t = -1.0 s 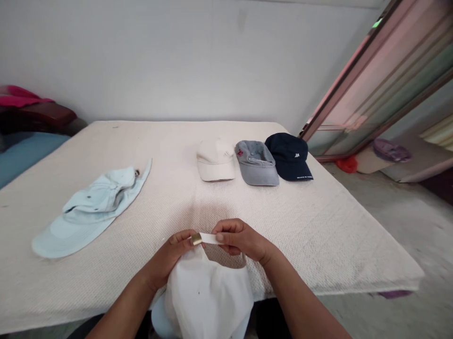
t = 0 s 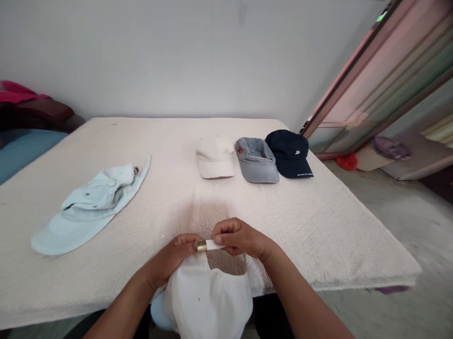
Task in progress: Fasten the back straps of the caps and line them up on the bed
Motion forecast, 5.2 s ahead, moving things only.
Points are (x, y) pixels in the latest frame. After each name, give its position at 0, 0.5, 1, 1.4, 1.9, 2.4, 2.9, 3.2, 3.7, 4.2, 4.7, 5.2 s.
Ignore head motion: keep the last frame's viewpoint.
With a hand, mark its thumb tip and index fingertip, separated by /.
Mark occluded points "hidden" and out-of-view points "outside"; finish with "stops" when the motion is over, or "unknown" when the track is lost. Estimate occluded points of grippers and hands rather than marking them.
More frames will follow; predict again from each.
left hand: (205, 243)/(200, 253) (202, 243)/(207, 244) (203, 253)/(209, 248) (201, 242)/(207, 240) (194, 241)/(201, 239) (197, 243)/(201, 243) (205, 250)/(206, 243) (205, 251)/(206, 243) (191, 246)/(206, 254) (200, 245)/(201, 254) (199, 242)/(207, 250) (199, 246)/(201, 253)
right hand: (215, 240)/(216, 244) (211, 240)/(209, 239) (210, 244)/(200, 239) (212, 236)/(206, 235) (219, 232)/(223, 240) (216, 237)/(221, 241) (211, 242)/(216, 246) (211, 244)/(206, 237) (207, 244)/(205, 240) (208, 240)/(208, 237) (207, 243)/(207, 240) (207, 245)/(215, 248)

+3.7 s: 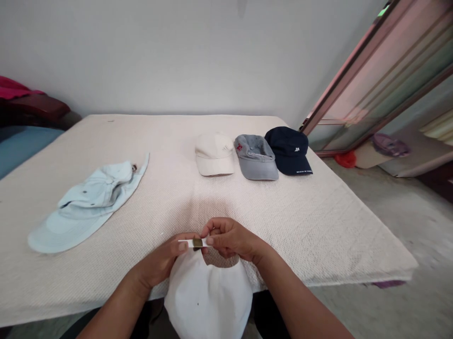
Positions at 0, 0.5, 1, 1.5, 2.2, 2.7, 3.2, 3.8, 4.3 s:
white cap with CK logo: (208, 297) (208, 296) (208, 296) (208, 298) (207, 296) (192, 258) (238, 227) (321, 216) (327, 214)
left hand: (190, 243)/(205, 251) (200, 242)/(201, 251) (199, 239)/(206, 247) (199, 243)/(200, 250) (200, 243)/(198, 249) (160, 206)/(169, 203) (194, 205)/(201, 198) (224, 221)/(229, 219) (196, 218)/(197, 215)
right hand: (206, 241)/(205, 237) (207, 237)/(207, 234) (206, 239)/(206, 237) (206, 242)/(214, 245) (207, 236)/(215, 240) (231, 233)/(218, 229) (287, 219)/(273, 205) (365, 218)/(356, 214) (312, 222)/(305, 218)

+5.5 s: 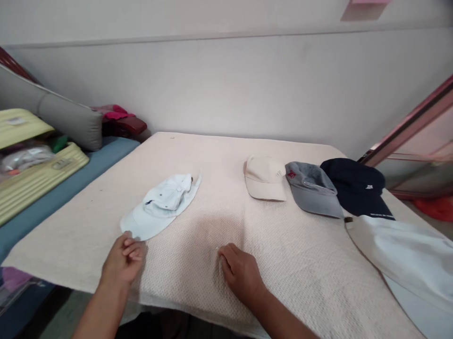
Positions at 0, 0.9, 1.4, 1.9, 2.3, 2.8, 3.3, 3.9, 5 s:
pale blue cap with polo logo: (161, 205) (253, 254) (254, 304) (258, 318) (253, 323) (253, 326) (250, 329) (250, 330) (251, 336)
left hand: (136, 235)/(126, 242) (210, 261)/(230, 259) (225, 310)/(232, 289) (247, 259)/(256, 268) (246, 263)/(248, 265) (249, 269)/(249, 269) (245, 267)/(247, 267) (248, 269)/(246, 269) (252, 274)/(250, 283)
right hand: (225, 257)/(220, 258) (280, 242)/(266, 236) (315, 296)/(282, 287) (288, 257)/(276, 267) (296, 237)/(283, 237) (278, 253)/(273, 261) (265, 264)/(266, 272) (266, 272)/(271, 283) (261, 275)/(267, 283)

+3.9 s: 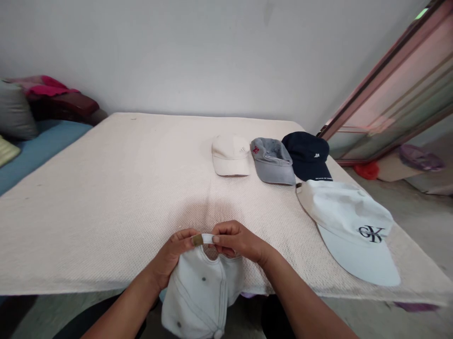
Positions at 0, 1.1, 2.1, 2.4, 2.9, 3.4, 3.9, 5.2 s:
left hand: (199, 240)/(199, 241) (204, 243)/(202, 251) (205, 242)/(203, 250) (203, 244)/(203, 250) (206, 245)/(210, 246) (208, 252)/(204, 252) (199, 236)/(206, 253) (197, 230)/(205, 238)
right hand: (214, 239)/(219, 248) (212, 243)/(218, 248) (210, 244)/(217, 250) (213, 240)/(212, 243) (215, 243)/(210, 239) (214, 252)/(216, 252) (213, 252)/(215, 253) (225, 236)/(223, 242)

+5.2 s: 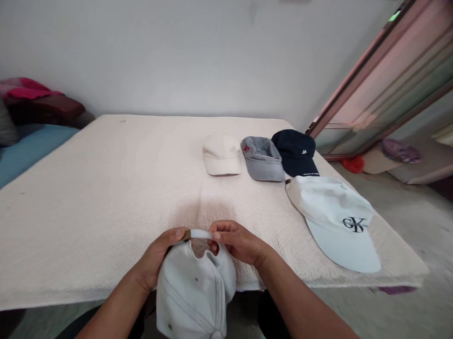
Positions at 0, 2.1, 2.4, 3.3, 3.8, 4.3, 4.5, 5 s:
pale blue cap with polo logo: (194, 287) (241, 226) stops
left hand: (186, 231)/(194, 238) (217, 213)/(218, 211) (210, 229)/(211, 223) (171, 269)/(171, 247) unknown
right hand: (214, 236)/(212, 242) (275, 204)/(274, 199) (280, 207)/(282, 205) (288, 236)/(291, 225) unknown

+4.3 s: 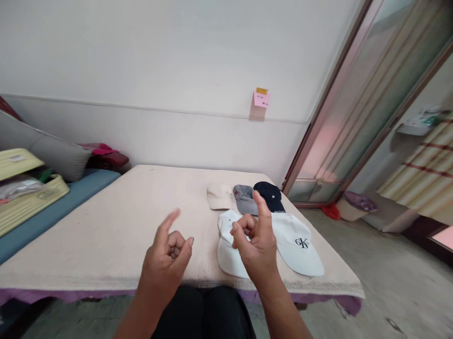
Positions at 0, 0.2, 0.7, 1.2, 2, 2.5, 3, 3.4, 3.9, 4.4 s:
pale blue cap with polo logo: (228, 244) (228, 244) (228, 244) (228, 247) (204, 279) (211, 262) (210, 264) (211, 264) (208, 262) (197, 251)
left hand: (192, 239)/(180, 218) (199, 250)/(193, 264) (203, 271)/(200, 286) (194, 260)/(204, 271) (186, 235)/(191, 234) (216, 227)/(217, 230) (210, 230)/(212, 235) (212, 231)/(214, 235) (207, 230)/(210, 228) unknown
right hand: (235, 226)/(251, 196) (236, 238)/(235, 228) (254, 269)/(256, 270) (246, 275)/(247, 268) (227, 303)/(223, 295) (221, 224)/(217, 222) (214, 230)/(210, 226) (218, 221)/(218, 227) (219, 222)/(220, 227) (214, 226)/(207, 227)

